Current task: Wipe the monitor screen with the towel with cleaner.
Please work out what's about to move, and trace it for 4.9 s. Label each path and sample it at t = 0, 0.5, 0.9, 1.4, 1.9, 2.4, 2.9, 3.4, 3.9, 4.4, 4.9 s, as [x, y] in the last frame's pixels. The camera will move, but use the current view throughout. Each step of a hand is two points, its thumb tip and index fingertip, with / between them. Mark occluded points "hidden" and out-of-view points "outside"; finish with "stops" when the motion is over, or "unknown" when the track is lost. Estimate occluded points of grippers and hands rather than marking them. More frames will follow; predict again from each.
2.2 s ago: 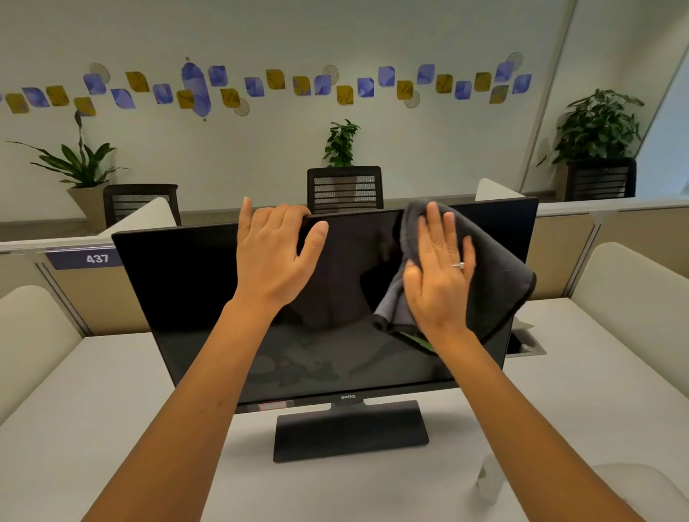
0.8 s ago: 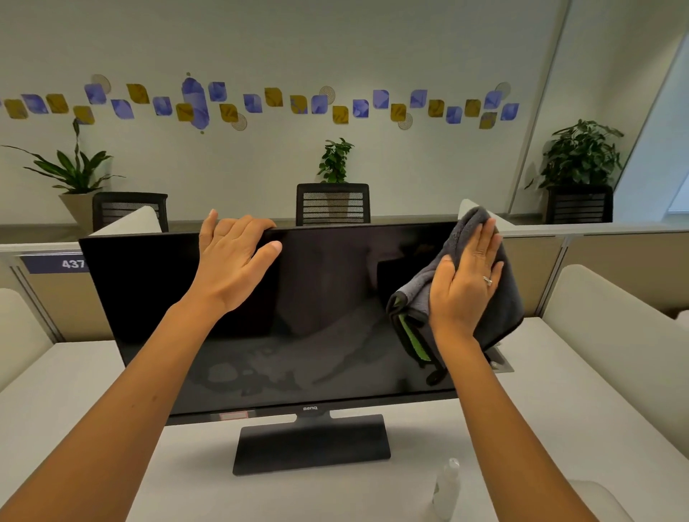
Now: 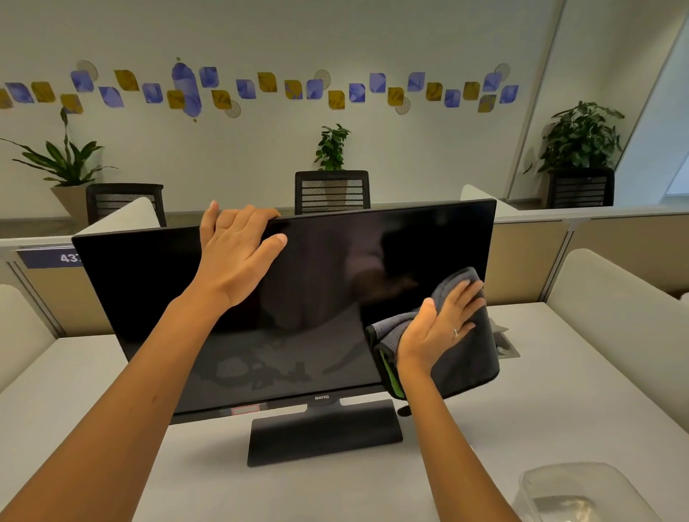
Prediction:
dark gray towel: [439, 339] [345, 340] [400, 344] [355, 294] [325, 351] [354, 335] [269, 290] [232, 366] [245, 309] [154, 303] [178, 369]
left hand: [273, 228]/[275, 215] [277, 227]/[281, 213] [277, 228]/[282, 211] [271, 228]/[285, 212] [251, 226]/[277, 205] [104, 310]/[74, 278] [95, 329]/[125, 306] [101, 324]/[136, 303] [103, 325]/[140, 305] [77, 319]/[128, 311] [70, 321]/[130, 314]
right hand: [434, 295]/[465, 280] [290, 337]/[294, 297] [376, 316]/[402, 286] [312, 263]/[330, 225] [272, 341]/[285, 300] [340, 302]/[372, 274] [227, 264]/[252, 223] [189, 356]/[185, 317] [224, 270]/[254, 238] [93, 288]/[89, 241] [125, 364]/[122, 324]

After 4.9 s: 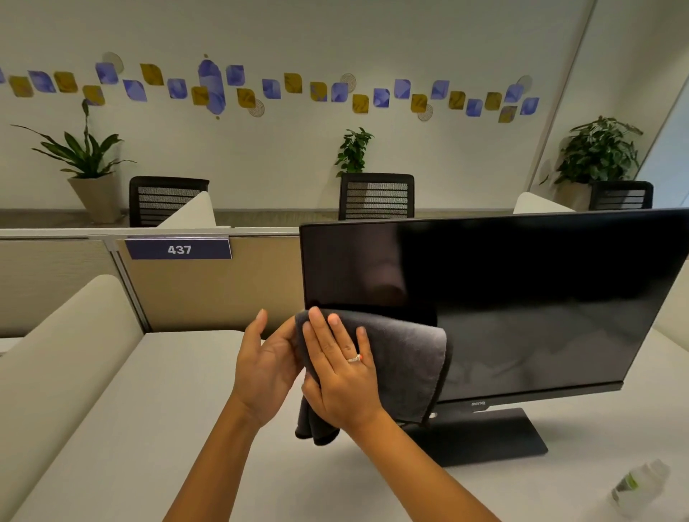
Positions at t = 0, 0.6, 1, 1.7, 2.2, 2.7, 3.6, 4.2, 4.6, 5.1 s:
dark gray towel: [371, 370] [376, 401] [392, 327] [399, 424] [375, 422] [375, 457] [463, 452] [403, 453] [469, 432] [436, 430]
left hand: [268, 315]/[316, 310] [278, 320]/[319, 313] [280, 318]/[320, 311] [299, 356]/[328, 348] [298, 380]/[327, 376] [297, 381]/[329, 378] [311, 380]/[314, 370] [310, 379]/[312, 374] [309, 379]/[309, 373] [311, 381]/[305, 377]
right hand: [308, 363]/[309, 320] [319, 389]/[320, 344] [348, 306]/[369, 262] [342, 412]/[341, 377] [318, 405]/[320, 371] [329, 448]/[323, 415] [422, 434]/[428, 406] [367, 440]/[372, 405] [468, 398]/[486, 378] [396, 402]/[397, 388]

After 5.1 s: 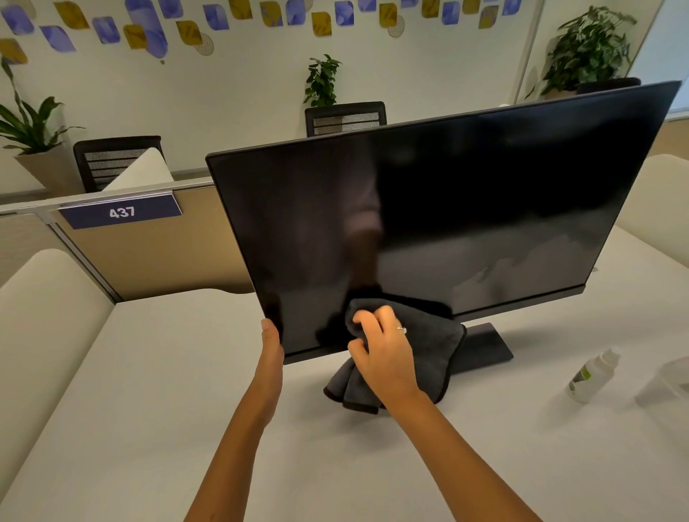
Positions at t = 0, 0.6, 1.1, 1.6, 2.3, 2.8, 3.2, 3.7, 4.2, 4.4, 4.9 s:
dark gray towel: [398, 353] [477, 314] [387, 251] [426, 346] [499, 345] [544, 283] [510, 339] [534, 335] [560, 320] [562, 317] [630, 219]
left hand: [269, 324]/[270, 322] [268, 322]/[270, 323] [266, 321]/[271, 314] [264, 318]/[266, 319] [452, 155]/[425, 98] [517, 128]/[484, 100] [520, 133]/[482, 103] [528, 145]/[482, 106] [519, 147]/[485, 106] stops
right hand: [359, 333]/[358, 320] [470, 286]/[478, 269] [334, 239]/[323, 220] [378, 333]/[369, 323] [461, 333]/[471, 315] [528, 253]/[534, 242] [465, 321]/[469, 309] [511, 297]/[517, 289] [588, 275]/[595, 273] [594, 274]/[596, 271] [644, 165]/[646, 154]

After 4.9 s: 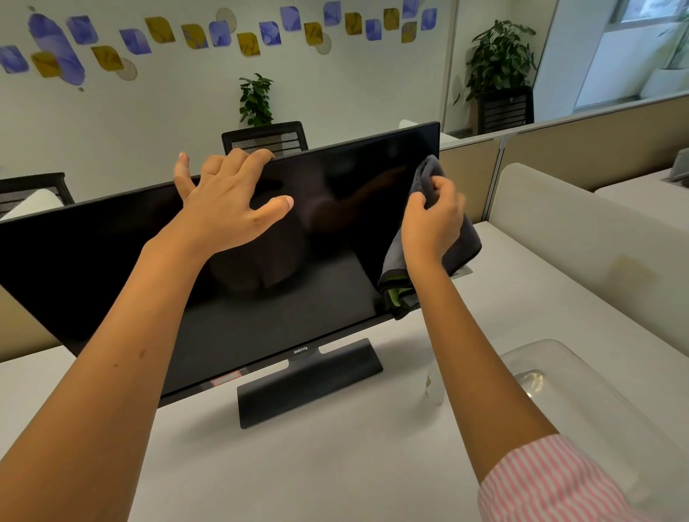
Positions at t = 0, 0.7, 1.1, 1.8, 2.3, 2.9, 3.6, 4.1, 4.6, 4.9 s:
dark gray towel: [428, 239] [399, 314] [366, 253] [424, 200] [427, 191] [330, 213] [309, 221] [194, 252] [56, 298] [98, 332]
left hand: [287, 192]/[269, 153] [285, 191]/[268, 155] [279, 181]/[266, 155] [262, 166]/[265, 157] [263, 167]/[264, 156] [243, 167]/[255, 163] outside/[10, 215] outside outside outside
right hand: [427, 193]/[432, 182] [419, 275]/[433, 267] [340, 224]/[353, 203] [427, 147]/[434, 133] [411, 145]/[415, 125] [283, 188]/[280, 168] [268, 187]/[270, 163] [133, 223]/[129, 198] outside [1, 326]/[6, 308]

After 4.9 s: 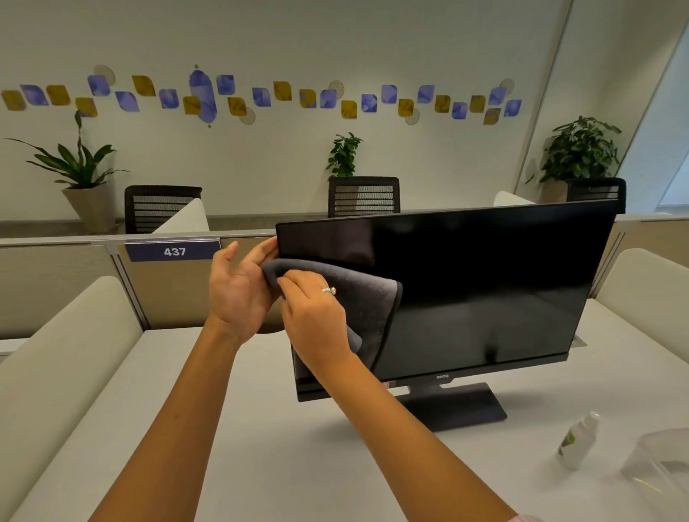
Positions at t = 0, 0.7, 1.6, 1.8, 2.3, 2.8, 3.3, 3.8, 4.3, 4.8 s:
dark gray towel: [339, 314] [362, 416] [396, 301] [371, 352] [437, 396] [486, 306] [462, 340] [493, 376] [521, 292] [514, 381]
left hand: [239, 244]/[284, 237] [276, 296]/[293, 289] [287, 310]/[297, 301] [286, 309]/[302, 304] [286, 311]/[293, 307] [284, 312]/[284, 310] [282, 311]/[274, 310] [401, 258]/[390, 213] [442, 231]/[424, 203] [449, 233]/[427, 210]
right hand: [281, 293]/[285, 281] [311, 418]/[311, 395] [360, 275]/[356, 259] [328, 338]/[320, 328] [396, 386]/[394, 374] [475, 270]/[477, 258] [421, 327]/[420, 312] [488, 340]/[490, 331] [494, 266]/[494, 252] [492, 349]/[491, 340]

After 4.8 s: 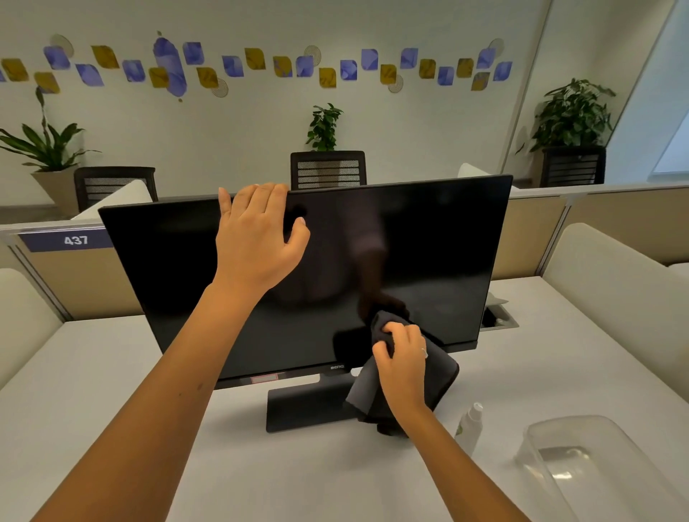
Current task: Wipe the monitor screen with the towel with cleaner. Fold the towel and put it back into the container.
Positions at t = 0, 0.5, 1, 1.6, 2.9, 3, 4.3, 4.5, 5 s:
dark gray towel: [403, 371] [435, 331] [475, 261] [438, 369] outside outside outside outside outside
left hand: [297, 218]/[282, 191] [294, 218]/[281, 193] [293, 218]/[284, 191] [288, 221]/[281, 192] outside outside outside outside outside
right hand: [384, 338]/[385, 329] [477, 284]/[482, 278] [495, 211]/[505, 201] [448, 322]/[460, 317] outside/[448, 505] [457, 521]/[466, 510] outside outside outside

